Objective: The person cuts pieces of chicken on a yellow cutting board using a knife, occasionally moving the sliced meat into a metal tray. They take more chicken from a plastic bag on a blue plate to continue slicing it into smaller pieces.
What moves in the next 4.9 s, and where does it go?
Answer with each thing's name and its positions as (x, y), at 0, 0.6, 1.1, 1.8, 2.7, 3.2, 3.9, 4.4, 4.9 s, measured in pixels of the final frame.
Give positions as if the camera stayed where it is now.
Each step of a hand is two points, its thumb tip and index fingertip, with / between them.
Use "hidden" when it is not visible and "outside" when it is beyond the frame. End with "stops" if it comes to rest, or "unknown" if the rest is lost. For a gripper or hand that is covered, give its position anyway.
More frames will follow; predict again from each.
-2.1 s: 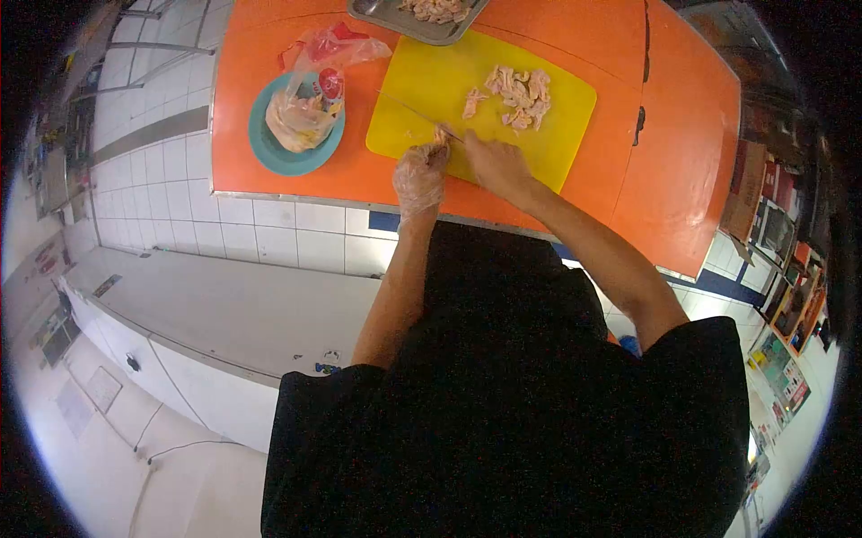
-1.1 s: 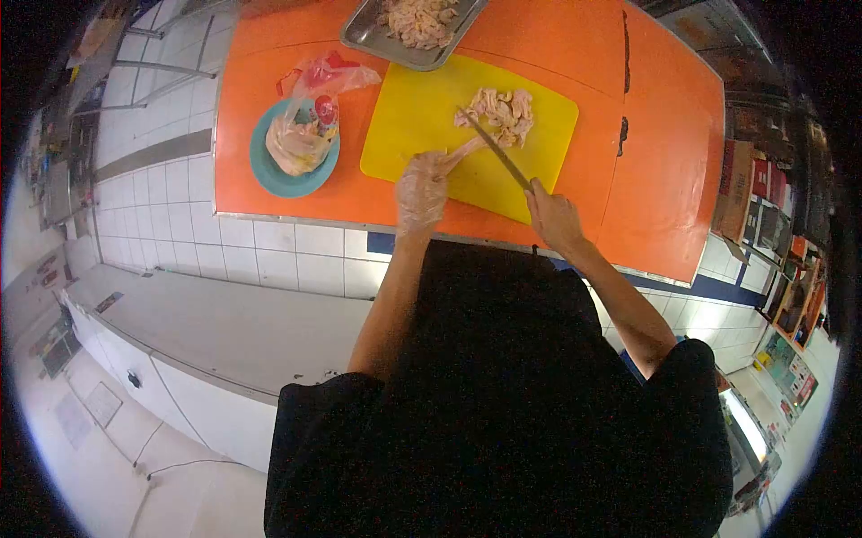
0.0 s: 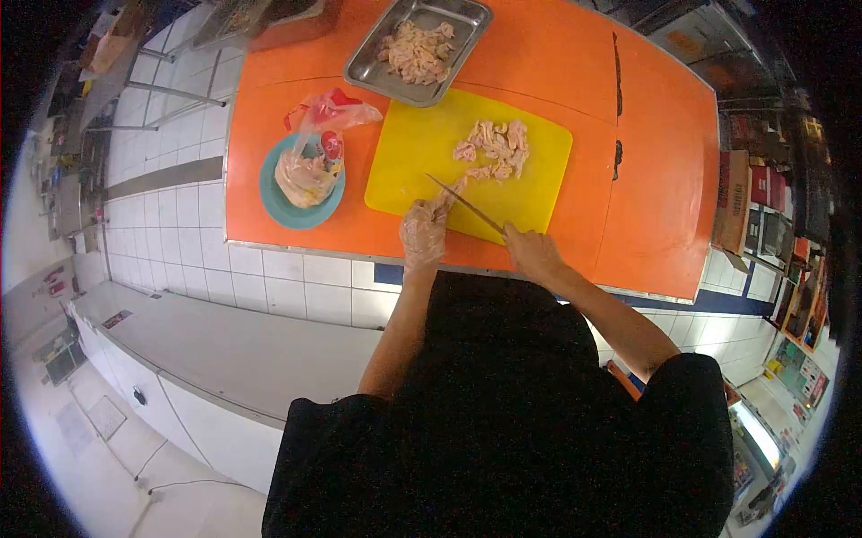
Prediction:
large kitchen knife: (475, 211) (477, 213) (448, 208) (474, 203) (480, 203) (505, 180) (536, 180) (569, 183) (531, 171)
raw chicken strip: (444, 198) (436, 201) (426, 210) (426, 214) (444, 179) (442, 180) (424, 61) hidden hidden
raw chicken strip: hidden hidden hidden hidden hidden hidden hidden (498, 138) (479, 140)
left hand: (446, 203)/(446, 195) (446, 199)/(438, 197) (433, 207)/(429, 206) (436, 212)/(430, 202) (444, 184)/(444, 177) (456, 183)/(456, 172) (446, 77)/(444, 55) (501, 127)/(502, 128) (481, 122)/(481, 115)
right hand: (506, 235)/(512, 228) (506, 234)/(512, 226) (480, 226)/(478, 215) (497, 219)/(504, 212) (506, 227)/(513, 223) (522, 207)/(526, 198) (545, 210)/(548, 201) (566, 216)/(568, 208) (543, 208)/(543, 203)

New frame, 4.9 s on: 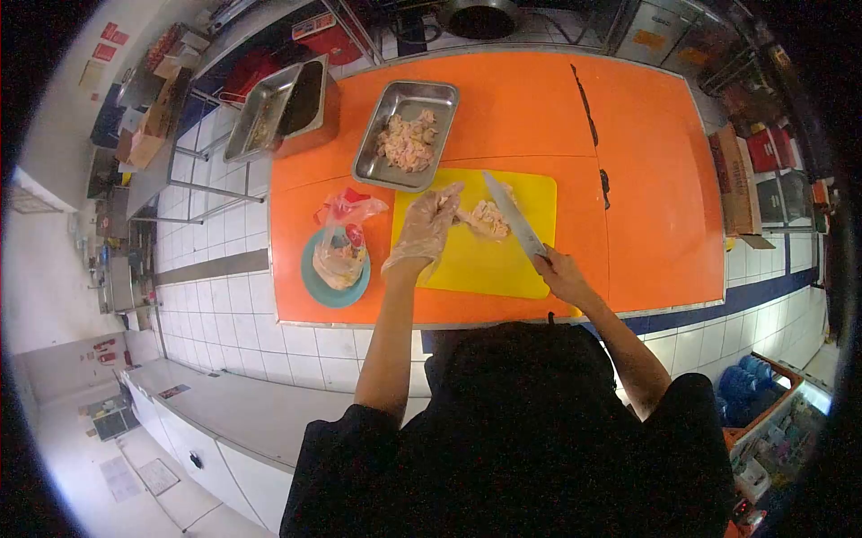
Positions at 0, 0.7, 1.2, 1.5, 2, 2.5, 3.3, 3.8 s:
large kitchen knife: (519, 225) (471, 243) (458, 239) (431, 222) (457, 236) (477, 247) (505, 223) (461, 253)
raw chicken strip: (458, 213) (434, 247) (437, 231) (432, 232) (433, 235) (428, 234) (430, 230) (431, 237)
left hand: (454, 197)/(456, 190) (426, 270)/(421, 268) (443, 235)/(440, 227) (444, 233)/(440, 230) (441, 235)/(437, 235) (443, 241)/(439, 234) (428, 212)/(420, 217) (426, 242)/(416, 239)
right hand: (534, 255)/(537, 251) (497, 260)/(502, 251) (480, 247)/(478, 235) (457, 236)/(454, 223) (484, 249)/(483, 236) (502, 263)/(510, 255) (520, 252)/(527, 245) (491, 271)/(495, 261)

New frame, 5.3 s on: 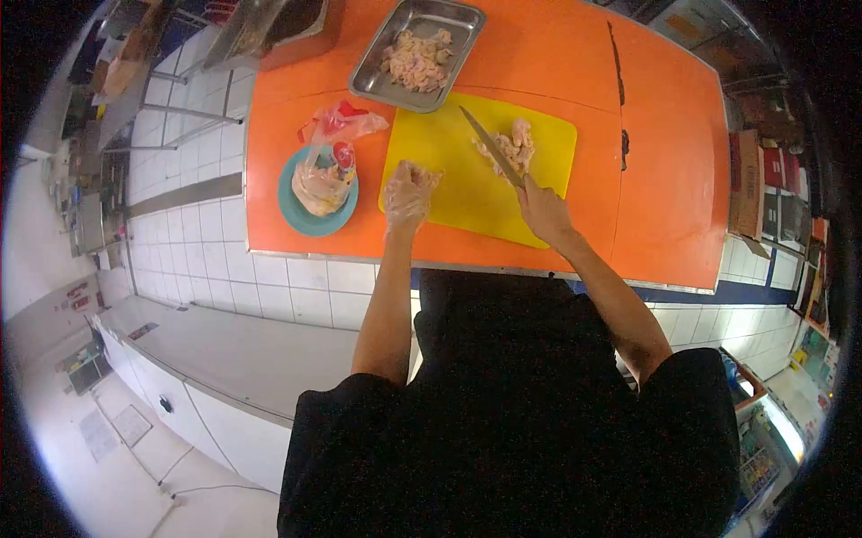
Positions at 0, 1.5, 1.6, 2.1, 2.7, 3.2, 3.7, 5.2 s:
large kitchen knife: (501, 159) (416, 163) (435, 175) (477, 202) (419, 187) (484, 217) (534, 185) (553, 166)
left hand: (438, 172)/(419, 174) (440, 185)/(435, 182) (435, 182)/(431, 178) (422, 190)/(419, 186) (425, 198)/(422, 193) (430, 203)/(424, 204) (438, 164)/(435, 161) (444, 81)/(440, 80)
right hand: (520, 187)/(530, 183) (443, 178)/(442, 164) (470, 196)/(471, 186) (503, 227)/(512, 219) (449, 201)/(449, 189) (515, 237)/(524, 229) (546, 218)/(556, 215) (559, 198)/(562, 202)

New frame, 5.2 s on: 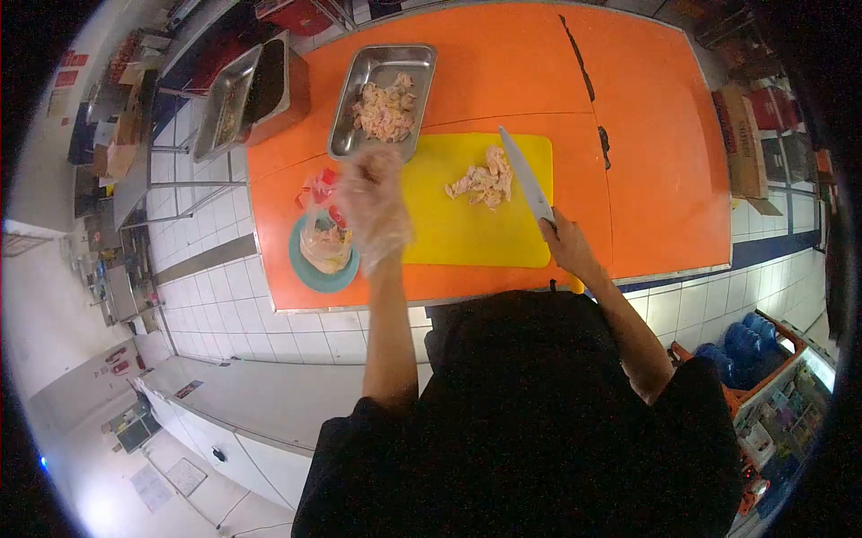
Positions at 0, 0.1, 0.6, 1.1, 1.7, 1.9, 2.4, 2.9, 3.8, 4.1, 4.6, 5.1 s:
large kitchen knife: (531, 187) (528, 187) (535, 187) (533, 186) (501, 194) (491, 198) (478, 205) (492, 185) (494, 197) (494, 204) (486, 208) (480, 211)
raw chicken piece: hidden hidden (480, 185) (466, 162) (445, 185) (450, 206) (441, 214) (437, 200) (459, 198) (458, 201) (450, 213) (451, 211)
left hand: (389, 152)/(387, 151) (332, 123)/(326, 120) (498, 189)/(493, 170) (459, 154)/(465, 163) (440, 192)/(444, 210) (450, 207)/(446, 223) (424, 217)/(411, 215) (426, 192)/(430, 199) (461, 206)/(447, 189) (456, 199)/(449, 194) (450, 212)/(437, 219) (459, 214)/(457, 202)
right hand: (542, 218)/(548, 219) (541, 218)/(547, 218) (545, 217)/(551, 218) (544, 219)/(549, 216) (524, 218)/(533, 213) (514, 226)/(523, 219) (506, 226)/(513, 218) (515, 216)/(525, 209) (516, 225)/(525, 218) (520, 225)/(528, 217) (513, 227)/(520, 218) (513, 230)/(514, 218)

